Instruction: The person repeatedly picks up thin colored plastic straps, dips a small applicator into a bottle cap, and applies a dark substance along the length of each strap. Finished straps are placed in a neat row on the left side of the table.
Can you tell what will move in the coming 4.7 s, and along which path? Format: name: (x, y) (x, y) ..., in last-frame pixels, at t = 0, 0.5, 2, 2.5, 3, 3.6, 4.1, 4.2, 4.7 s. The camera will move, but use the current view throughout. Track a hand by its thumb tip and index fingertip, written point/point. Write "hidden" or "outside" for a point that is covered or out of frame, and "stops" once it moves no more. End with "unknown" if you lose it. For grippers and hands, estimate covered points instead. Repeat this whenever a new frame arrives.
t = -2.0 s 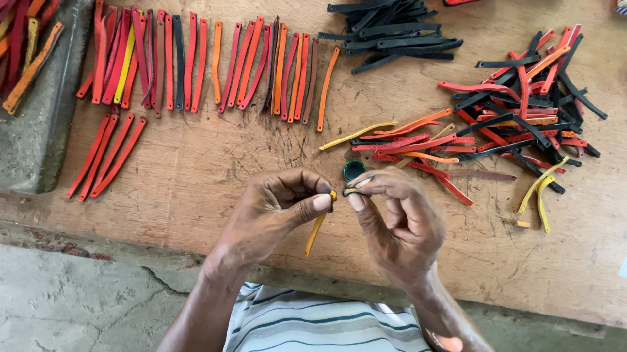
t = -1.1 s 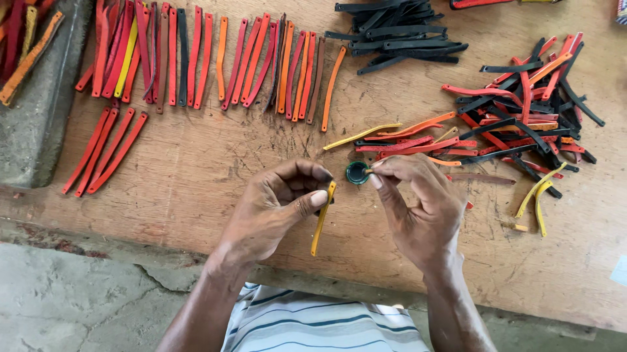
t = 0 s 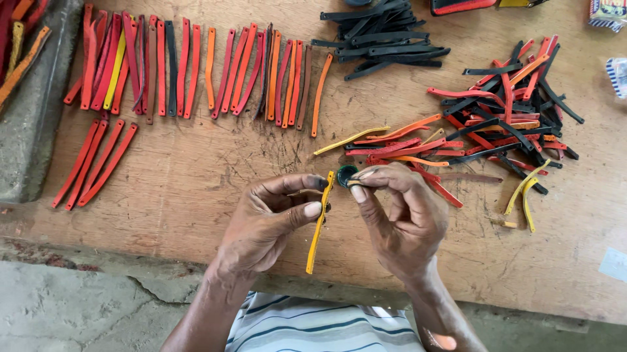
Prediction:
golden yellow strap: (319, 223) (327, 226) (325, 223) (325, 221) (324, 220) (324, 212) (327, 211) (326, 207) (323, 199)
small dark-stained applicator: (355, 183) (357, 168) (350, 176) (339, 202) (337, 203) (334, 196) (338, 185) (336, 191) (339, 196)
left hand: (314, 209)/(318, 184) (322, 212)/(324, 187) (322, 208)/(324, 183) (322, 209)/(314, 182) (320, 206)/(314, 183) (317, 205)/(317, 172) (319, 210)/(320, 171) (318, 211)/(320, 168) (320, 218)/(318, 157)
right hand: (360, 189)/(373, 178) (364, 173)/(378, 160) (352, 184)/(364, 175) (341, 209)/(353, 199) (338, 211)/(348, 202) (336, 206)/(344, 194) (344, 192)/(354, 182) (340, 198)/(351, 189) (345, 206)/(354, 196)

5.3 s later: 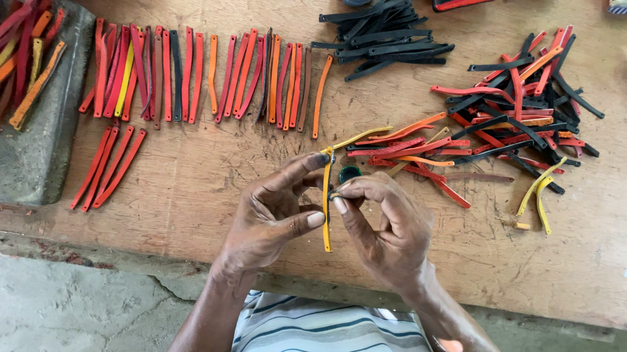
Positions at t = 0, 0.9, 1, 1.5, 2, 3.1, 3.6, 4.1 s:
golden yellow strap: (325, 200) (323, 195) (320, 188) (321, 186) (318, 184) (316, 175) (323, 183) (336, 207)
small dark-stained applicator: (335, 196) (331, 201) (328, 209) (329, 209) (328, 217) (328, 226) (335, 217) (346, 188)
left hand: (321, 222)/(321, 159) (320, 223)/(320, 154) (320, 218)/(315, 148) (320, 222)/(315, 145) (317, 220)/(310, 143) (313, 214)/(302, 136) (319, 219)/(315, 142) (332, 246)/(330, 161)
right hand: (340, 204)/(348, 194) (336, 209)/(345, 200) (331, 218)/(341, 206) (336, 217)/(345, 207) (335, 226)/(344, 216) (330, 236)/(336, 227) (336, 225)/(347, 213) (348, 193)/(359, 181)

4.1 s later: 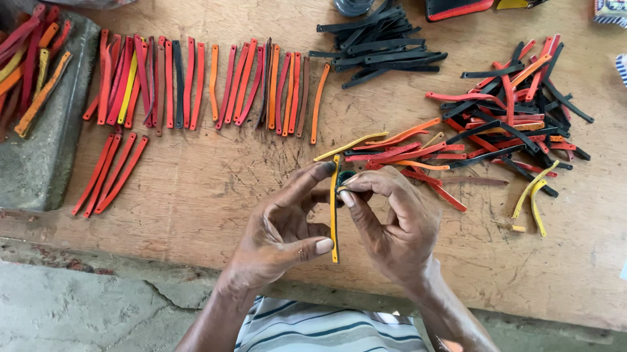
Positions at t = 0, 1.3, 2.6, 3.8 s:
golden yellow strap: (333, 208) (213, 181) (173, 156) (136, 174)
small dark-stained applicator: (342, 190) (294, 187) (281, 186) (346, 213)
left hand: (330, 247)/(326, 164) (189, 211)/(149, 140) (152, 171)/(82, 146) (315, 156)/(317, 137)
right hand: (344, 195)/(354, 183) (304, 195)/(307, 181) (290, 194)/(291, 181) (354, 219)/(362, 208)

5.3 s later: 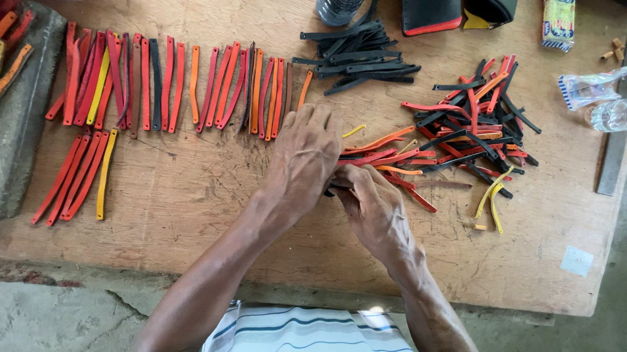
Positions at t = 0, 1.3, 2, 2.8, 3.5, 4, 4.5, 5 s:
thin pale yellow strap: (345, 135) (303, 192) (318, 201) (317, 220) (310, 227) (307, 226) (312, 226) (296, 217)
small dark-stained applicator: (331, 188) (357, 183) (347, 185) (338, 185) (333, 191) (335, 181) (335, 185) (332, 186)
left hand: (330, 136)/(334, 123) (320, 198)/(321, 183) (331, 204)/(332, 194) (323, 194)/(324, 186) (319, 193)/(321, 186) (318, 192)/(323, 186) (319, 192)/(322, 186) (305, 184)/(304, 171)
right hand: (337, 193)/(339, 171) (360, 192)/(364, 177) (350, 189)/(356, 174) (341, 195)/(348, 180) (335, 196)/(349, 186) (338, 190)/(350, 180) (340, 190)/(353, 183) (338, 192)/(348, 181)

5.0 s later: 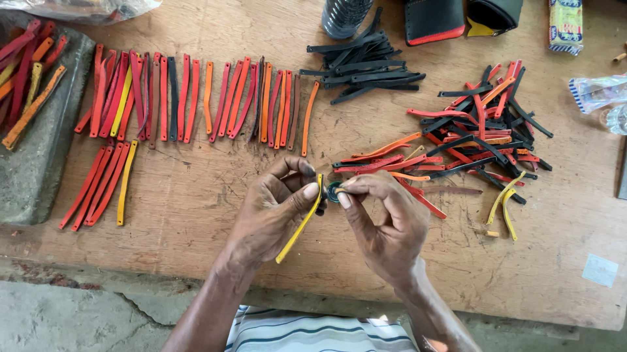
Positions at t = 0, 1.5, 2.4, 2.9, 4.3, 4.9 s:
thin pale yellow strap: (305, 221) (314, 211) (317, 204) (320, 213) (320, 201) (322, 194)
small dark-stained applicator: (339, 191) (327, 183) (325, 202) (341, 159) (334, 207) (330, 193)
left hand: (313, 189)/(312, 177) (307, 194)/(309, 172) (312, 196)/(316, 162) (315, 208)/(321, 173) (309, 206)/(308, 165) (313, 199)/(316, 173)
right hand: (345, 196)/(354, 186) (330, 191)/(339, 179) (327, 209)/(338, 200) (349, 166)/(361, 157) (336, 213)/(346, 204) (334, 200)/(343, 188)

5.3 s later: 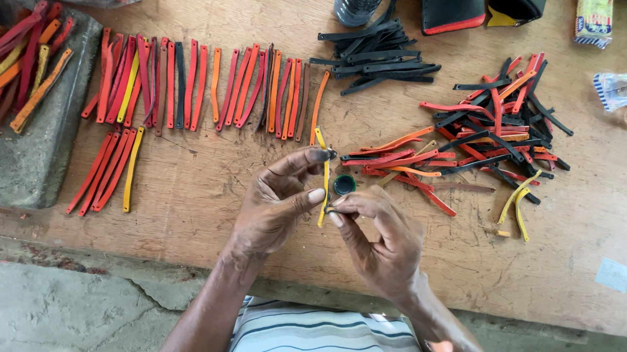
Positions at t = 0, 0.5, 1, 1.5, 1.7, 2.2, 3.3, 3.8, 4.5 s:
thin pale yellow strap: (326, 177) (326, 169) (326, 166) (323, 166) (324, 166) (326, 168) (325, 172) (317, 166) (266, 191)
small dark-stained applicator: (331, 209) (332, 210) (332, 212) (336, 211) (329, 218) (332, 211) (332, 192) (328, 219) (326, 225)
left hand: (320, 197)/(322, 156) (321, 201)/(322, 146) (323, 207)/(321, 143) (322, 207)/(319, 141) (321, 205)/(319, 141) (322, 211)/(322, 145) (322, 216)/(323, 142) (318, 204)/(311, 133) (249, 217)/(255, 191)
right hand: (332, 215)/(343, 204) (332, 218)/(340, 207) (335, 219)/(342, 210) (336, 219)/(346, 211) (334, 222)/(343, 214) (335, 217)/(347, 207) (334, 197)/(344, 185) (332, 224)/(342, 214) (332, 232)/(338, 221)

